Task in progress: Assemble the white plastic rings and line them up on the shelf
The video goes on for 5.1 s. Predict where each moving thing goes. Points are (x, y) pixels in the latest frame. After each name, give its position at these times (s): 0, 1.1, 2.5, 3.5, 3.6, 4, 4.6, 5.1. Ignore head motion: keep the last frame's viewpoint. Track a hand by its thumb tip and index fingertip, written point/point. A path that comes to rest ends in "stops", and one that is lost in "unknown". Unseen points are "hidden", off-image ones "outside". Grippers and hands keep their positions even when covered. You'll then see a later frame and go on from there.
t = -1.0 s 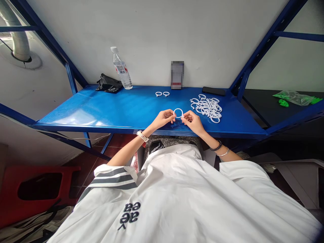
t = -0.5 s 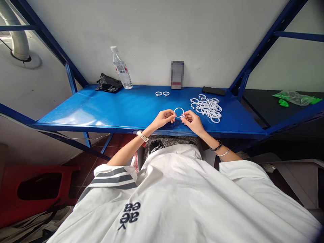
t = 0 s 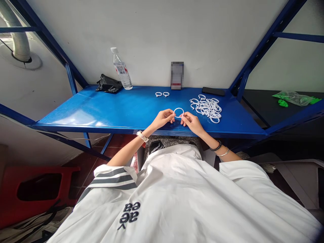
left hand: (177, 115)/(175, 116) (176, 114)/(175, 114) (177, 117)/(176, 112) (177, 118)/(180, 111) (177, 119)/(180, 111) (177, 117)/(179, 112) (177, 117)/(177, 112) (177, 116)/(176, 113)
right hand: (181, 117)/(179, 118) (181, 118)/(182, 117) (181, 117)/(181, 113) (182, 117)/(178, 112) (182, 117)/(178, 112) (182, 117)/(179, 113) (182, 117)/(180, 114) (180, 119)/(180, 117)

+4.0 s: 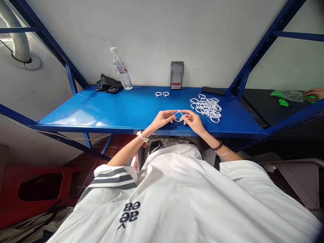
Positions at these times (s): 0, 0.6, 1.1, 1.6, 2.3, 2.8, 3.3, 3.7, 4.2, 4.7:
left hand: (177, 116)/(179, 112) (177, 116)/(177, 112) (177, 115)/(176, 113) (178, 116)/(176, 116) (177, 118)/(174, 118) (179, 122)/(176, 119) (179, 121)/(177, 121) (179, 120)/(178, 120) stops
right hand: (182, 117)/(179, 112) (182, 117)/(180, 113) (180, 118)/(180, 117) (181, 119)/(181, 118) (179, 120)/(179, 119) (179, 120)/(180, 121) (178, 121)/(179, 122) (178, 121)/(179, 120) (178, 121)/(179, 120) (178, 122)/(181, 122)

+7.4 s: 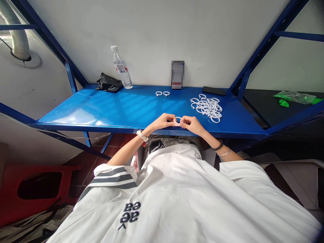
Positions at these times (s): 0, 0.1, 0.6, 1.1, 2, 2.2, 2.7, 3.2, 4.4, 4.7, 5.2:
left hand: (180, 125)/(176, 125) (180, 125)/(176, 125) (180, 124)/(176, 123) (180, 124)/(176, 124) (180, 125)/(174, 126) (180, 125)/(174, 126) (180, 125)/(174, 126) (181, 125)/(174, 126) (178, 115)/(173, 121) (179, 116)/(174, 122) (181, 125)/(179, 117)
right hand: (177, 125)/(181, 125) (178, 124)/(181, 125) (178, 123)/(182, 125) (177, 123)/(182, 125) (177, 125)/(182, 127) (177, 124)/(182, 126) (177, 124)/(182, 126) (177, 124)/(182, 126) (181, 119)/(179, 116) (180, 120)/(180, 118) (182, 118)/(183, 117)

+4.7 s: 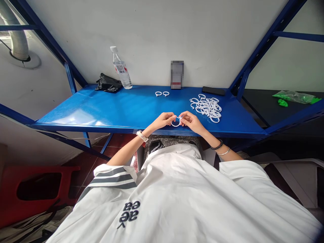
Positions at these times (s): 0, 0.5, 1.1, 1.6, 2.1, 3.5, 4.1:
white plastic ring: (176, 122) (176, 118) (176, 118) (176, 119) (176, 119) (179, 117) (175, 93)
left hand: (178, 116)/(174, 122) (181, 125)/(179, 117) (180, 123)/(178, 117) (181, 123)/(179, 119) (180, 122)/(179, 119) (179, 119)/(178, 109) (176, 114)/(177, 110)
right hand: (180, 119)/(179, 118) (181, 117)/(183, 117) (181, 117)/(181, 118) (181, 118)/(183, 121) (181, 118)/(184, 122) (183, 114)/(184, 116) (177, 95)/(175, 93)

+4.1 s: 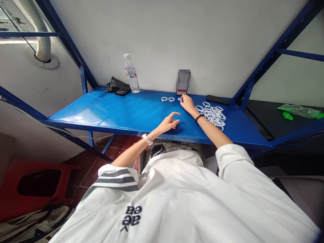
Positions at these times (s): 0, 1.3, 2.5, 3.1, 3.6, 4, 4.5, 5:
white plastic ring: (199, 108) (199, 108) hidden (180, 119) stops
left hand: (181, 120)/(181, 115) (181, 121)/(181, 118) (181, 121)/(181, 118) (179, 118)/(177, 114) (181, 119)/(180, 120) (181, 118)/(179, 121) (182, 118)/(179, 123) (180, 118)/(181, 117)
right hand: (182, 101)/(179, 99) (179, 102)/(177, 101) (185, 106)/(182, 105) (183, 115)/(182, 112) (181, 117)/(180, 114) (181, 116)/(179, 115) (183, 119)/(182, 124) (184, 117)/(182, 119)

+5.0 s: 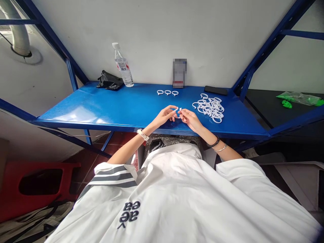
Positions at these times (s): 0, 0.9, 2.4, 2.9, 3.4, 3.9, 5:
left hand: (177, 111)/(179, 110) (178, 114)/(179, 106) (178, 114)/(179, 111) (178, 113)/(177, 114) (178, 112)/(175, 117) stops

